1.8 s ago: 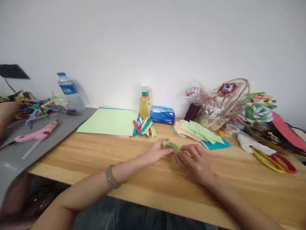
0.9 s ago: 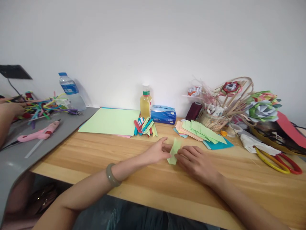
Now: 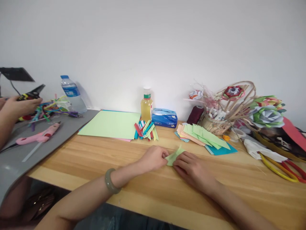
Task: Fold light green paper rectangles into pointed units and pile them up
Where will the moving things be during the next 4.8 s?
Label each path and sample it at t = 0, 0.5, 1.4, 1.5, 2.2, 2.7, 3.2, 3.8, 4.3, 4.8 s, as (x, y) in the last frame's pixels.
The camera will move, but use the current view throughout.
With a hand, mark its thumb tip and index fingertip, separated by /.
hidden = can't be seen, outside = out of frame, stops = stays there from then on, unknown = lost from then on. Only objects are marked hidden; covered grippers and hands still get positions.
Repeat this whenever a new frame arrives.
light green folded paper: (174, 156) (173, 157) (173, 157) (173, 156) (174, 159) (176, 158) (178, 153) (167, 173) (182, 177) (182, 178)
left hand: (166, 161)/(169, 163) (165, 161)/(168, 164) (167, 163)/(169, 163) (166, 163)/(169, 163) (166, 162)/(168, 163) (165, 161)/(167, 163) (165, 159)/(168, 159) (167, 165)/(174, 165) stops
right hand: (175, 164)/(174, 169) (174, 163)/(172, 167) (176, 163)/(175, 167) (177, 163)/(176, 166) (179, 164)/(177, 163) (182, 170)/(172, 168) (184, 166)/(176, 161) (179, 160)/(182, 156) (183, 161)/(181, 159) (183, 162)/(178, 163)

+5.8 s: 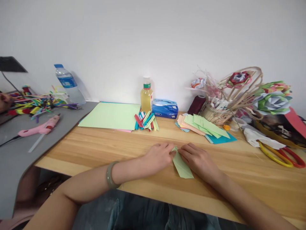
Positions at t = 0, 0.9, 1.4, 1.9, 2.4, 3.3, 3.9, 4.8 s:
light green folded paper: (182, 164) (183, 165) (182, 164) (179, 145) (179, 146) (178, 145) (177, 146) (176, 151)
left hand: (170, 156)/(173, 153) (169, 157)/(174, 154) (171, 156)/(174, 153) (172, 155)/(172, 155) (170, 156)/(169, 158) (168, 156)/(168, 159) (173, 156)/(174, 154) (172, 156)/(171, 154)
right hand: (181, 154)/(178, 156) (187, 153)/(175, 152) (198, 164)/(189, 162) (181, 153)/(179, 157) (180, 153)/(181, 157) (180, 151)/(181, 155) (182, 151)/(181, 153) (178, 165)/(173, 163)

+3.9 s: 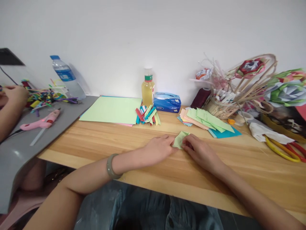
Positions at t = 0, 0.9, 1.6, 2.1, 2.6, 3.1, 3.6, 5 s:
light green folded paper: (179, 140) (178, 145) (182, 157) (185, 154) (183, 155) (183, 155) (183, 155) (179, 140)
left hand: (175, 150)/(176, 148) (174, 150)/(173, 149) (171, 148)/(178, 144) (172, 148)/(178, 144) (171, 148)/(177, 145) (172, 149)/(179, 145) (171, 149)/(179, 146) (168, 143)/(163, 145)
right hand: (184, 145)/(183, 147) (180, 159)/(175, 157) (186, 143)/(183, 143) (185, 142)/(182, 141) (185, 142)/(181, 142) (185, 144)/(181, 146) (185, 145)/(180, 146) (195, 149)/(190, 145)

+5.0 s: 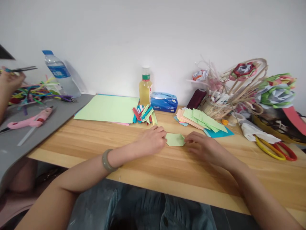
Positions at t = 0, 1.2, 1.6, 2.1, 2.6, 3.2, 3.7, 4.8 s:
left hand: (165, 142)/(160, 144) (167, 142)/(165, 141) (168, 141)/(166, 140) (168, 143)/(167, 140) (167, 139)/(167, 140) (168, 139)/(166, 141) (166, 139)/(166, 142) (165, 144)/(164, 144)
right hand: (191, 148)/(186, 144) (185, 141)/(185, 145) (183, 142)/(184, 144) (183, 143)/(184, 145) (183, 141)/(184, 144) (182, 140)/(183, 144) (182, 141)/(184, 144) (186, 148)/(185, 150)

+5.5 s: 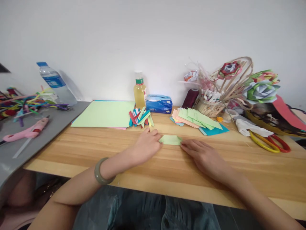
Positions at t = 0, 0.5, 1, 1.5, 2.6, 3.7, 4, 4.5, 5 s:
light green folded paper: (170, 140) (172, 132) (172, 142) (173, 144) stops
left hand: (160, 145)/(158, 146) (163, 143)/(167, 137) (162, 145)/(170, 141) (167, 147)/(173, 142) (164, 146)/(165, 146) (167, 146)/(167, 147) (166, 144)/(166, 147) (164, 145)/(164, 146) (167, 145)/(172, 145)
right hand: (191, 152)/(179, 146) (190, 138)/(181, 130) (182, 163)/(175, 160) (184, 143)/(175, 140) (185, 148)/(181, 145) (181, 143)/(181, 146) (181, 142)/(181, 146) (181, 142)/(183, 145) (185, 144)/(176, 143)

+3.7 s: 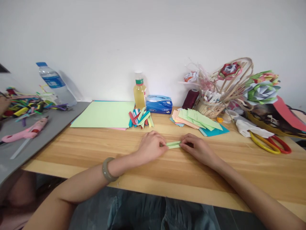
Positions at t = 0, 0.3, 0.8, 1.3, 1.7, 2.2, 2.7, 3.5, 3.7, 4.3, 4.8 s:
left hand: (167, 147)/(166, 148) (166, 145)/(166, 148) (164, 146)/(164, 147) (167, 146)/(172, 147) (166, 151)/(171, 147) (162, 155)/(168, 149) (163, 151)/(163, 151) (168, 153)/(167, 148) (169, 147)/(167, 149) (166, 143)/(167, 146) (164, 142)/(166, 146)
right hand: (181, 144)/(181, 147) (181, 143)/(181, 147) (181, 143)/(183, 146) (186, 145)/(176, 144) (185, 150)/(176, 147) (183, 163)/(177, 142) (190, 153)/(184, 139) (180, 148)/(177, 148) (180, 145)/(177, 147) (177, 140)/(178, 142) (177, 140)/(179, 142)

